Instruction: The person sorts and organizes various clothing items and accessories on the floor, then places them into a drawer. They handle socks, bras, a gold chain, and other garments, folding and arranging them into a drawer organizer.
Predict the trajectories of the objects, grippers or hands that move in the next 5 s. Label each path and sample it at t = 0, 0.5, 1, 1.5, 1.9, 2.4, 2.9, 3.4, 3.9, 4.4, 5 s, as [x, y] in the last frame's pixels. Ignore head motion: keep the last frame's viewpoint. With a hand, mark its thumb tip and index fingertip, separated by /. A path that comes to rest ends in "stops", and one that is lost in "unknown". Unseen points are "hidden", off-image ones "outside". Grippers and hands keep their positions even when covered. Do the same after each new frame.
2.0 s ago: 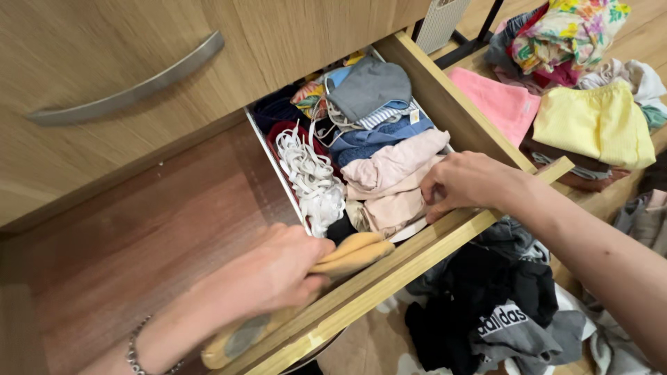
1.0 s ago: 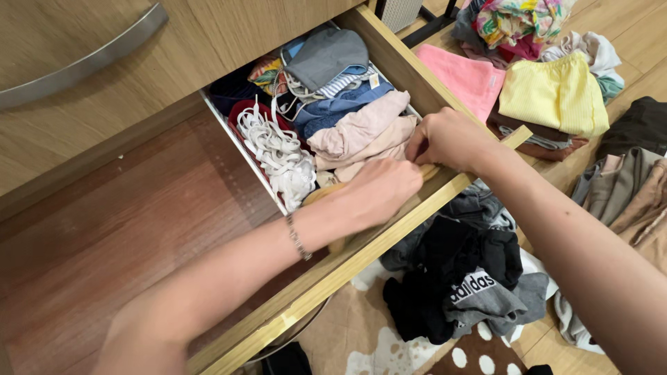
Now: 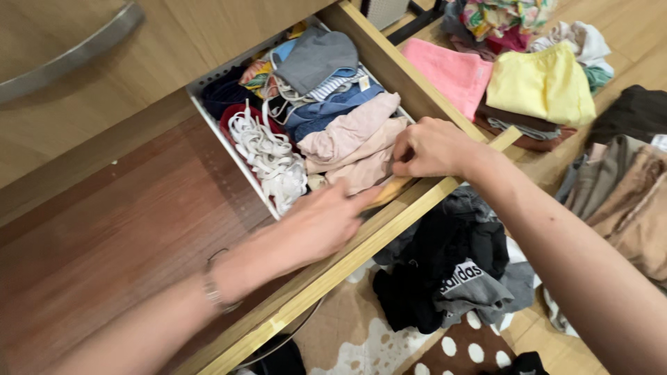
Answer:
tan shoe insoles: [381, 195] [375, 202] [377, 194] hidden hidden hidden hidden hidden hidden [476, 192] [476, 192]
black ankle socks with gray logo: hidden hidden hidden outside outside outside outside outside outside [515, 296] [416, 252]
left hand: [354, 222]/[373, 190] [346, 226]/[358, 219] [354, 357]/[350, 353] [337, 364]/[339, 351] [393, 285]/[399, 272] outside outside outside outside [572, 256]/[582, 235] [411, 259]/[403, 208]
right hand: [396, 169]/[399, 163] [395, 167]/[394, 163] [404, 160]/[408, 155] outside outside outside outside outside outside [557, 310]/[531, 285] [427, 246]/[412, 235]

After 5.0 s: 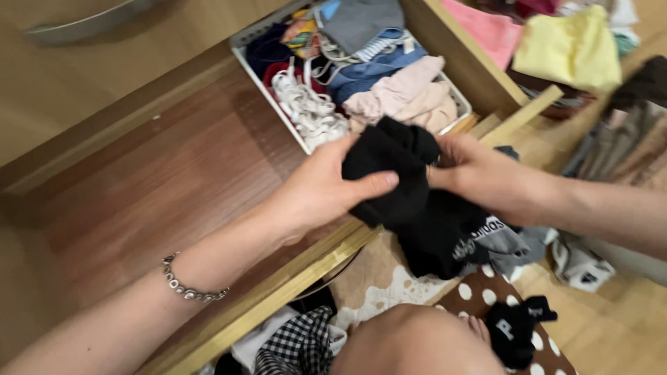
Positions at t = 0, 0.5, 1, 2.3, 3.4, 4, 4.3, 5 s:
black ankle socks with gray logo: [406, 193] [440, 289] [488, 296] hidden hidden hidden hidden hidden
white perforated basket of bras: hidden hidden hidden outside outside outside outside [147, 253]
white and gray socks: hidden hidden hidden outside outside [253, 326] stops
left hand: [396, 183]/[390, 144] [459, 267]/[450, 241] [512, 266]/[519, 249] outside outside outside outside outside/[47, 374]
right hand: [413, 179]/[400, 173] [510, 267]/[494, 257] [549, 243]/[541, 235] outside outside outside outside [140, 177]/[162, 136]

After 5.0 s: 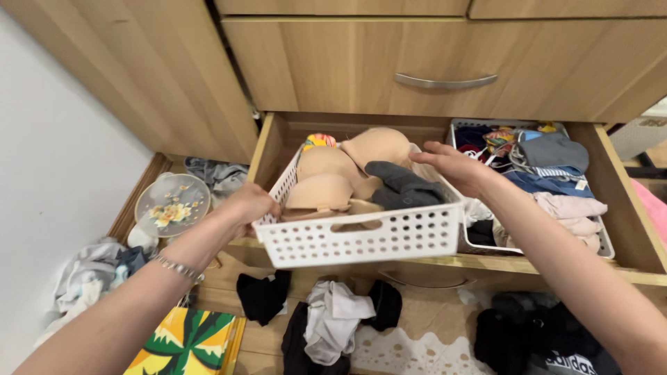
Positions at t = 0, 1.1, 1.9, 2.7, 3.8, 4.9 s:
white perforated basket of bras: [356, 198] [322, 174] stops
small beige stick-on bra: [318, 195] [299, 207] [306, 202] [306, 202] [300, 205] [300, 200]
left hand: [276, 211]/[279, 211] [318, 211]/[313, 188] [307, 146]/[311, 131] [348, 149]/[357, 122] [325, 184]/[308, 176] [303, 197]/[307, 176]
right hand: [412, 157]/[423, 148] [368, 201]/[370, 188] [371, 202]/[376, 189] [371, 203]/[379, 188] [366, 195]/[365, 177] [365, 195]/[366, 177]

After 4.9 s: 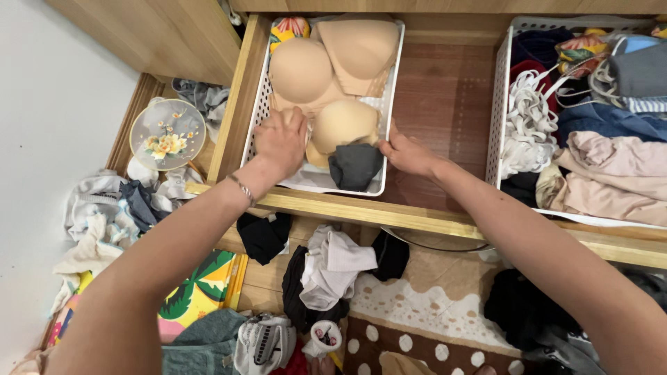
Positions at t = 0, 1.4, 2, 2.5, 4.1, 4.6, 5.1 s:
white perforated basket of bras: [325, 106] [329, 109] [330, 104] [332, 108] [439, 113] stops
dark gray folded socks: [355, 167] [355, 167] [351, 171] [338, 113] [456, 54] stops
long plain black socks: hidden hidden hidden hidden [605, 289] [603, 287] [594, 272]
cream stick-on bra cups: [344, 126] [350, 112] [357, 116] stops
small beige stick-on bra: [287, 151] [292, 139] [296, 130] stops
left hand: [296, 144]/[302, 113] [333, 141]/[339, 88] [340, 191]/[354, 160] [343, 94]/[341, 96] [551, 153]/[567, 138] [576, 263]/[591, 255] [607, 255]/[609, 197]
right hand: [378, 142]/[384, 115] [380, 142]/[390, 112] [379, 139]/[384, 126] [369, 140]/[376, 131] [649, 313]/[650, 293] [627, 318]/[638, 287] outside/[629, 244]

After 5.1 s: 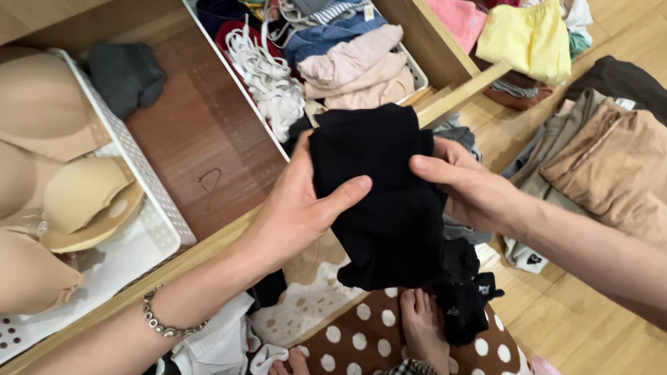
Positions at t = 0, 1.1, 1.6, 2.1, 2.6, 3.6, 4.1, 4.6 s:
long plain black socks: [380, 193] [361, 204] [331, 175] [353, 183] [392, 216] [346, 114] [408, 115] [454, 96]
left hand: [369, 182]/[343, 127] [338, 161]/[338, 130] [315, 160]/[297, 111] [349, 244]/[351, 243] [385, 352]/[435, 348] [311, 53]/outside [425, 192]/[424, 134] [417, 209]/[418, 173]
right hand: [414, 160]/[387, 148] [375, 187]/[354, 164] [370, 224]/[345, 191] [408, 195]/[359, 164] [385, 152]/[371, 148] [391, 205]/[374, 166] [441, 57]/[420, 34] outside

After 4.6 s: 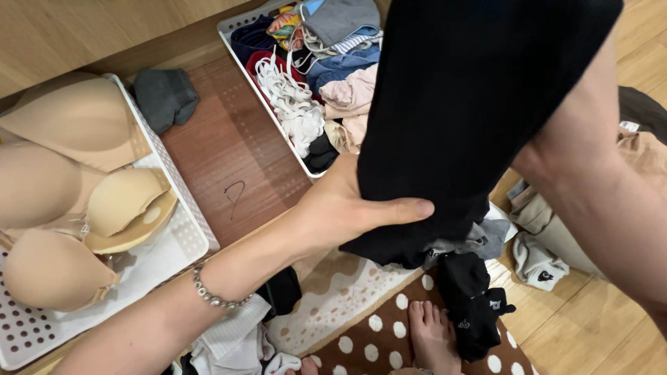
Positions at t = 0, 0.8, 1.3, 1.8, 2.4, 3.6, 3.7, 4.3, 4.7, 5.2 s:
long plain black socks: [459, 115] [405, 125] [418, 107] [422, 102] [473, 87] [374, 165] [364, 142] [183, 47] [224, 57] [224, 57]
left hand: [427, 215]/[427, 184] [410, 173]/[414, 103] [420, 136]/[408, 98] outside [354, 115]/[341, 137] [340, 165]/[373, 132] [326, 158]/[312, 64] [197, 70]/[172, 56] [222, 80]/[186, 52] [361, 159]/[358, 138]
right hand: [536, 10]/[507, 7] [424, 180]/[437, 83] [442, 84]/[435, 75] [434, 173]/[415, 86] [653, 7]/outside [386, 150]/[361, 128] [372, 141]/[357, 117] [299, 165]/[290, 117] [403, 102]/[400, 87] [409, 195]/[403, 170]

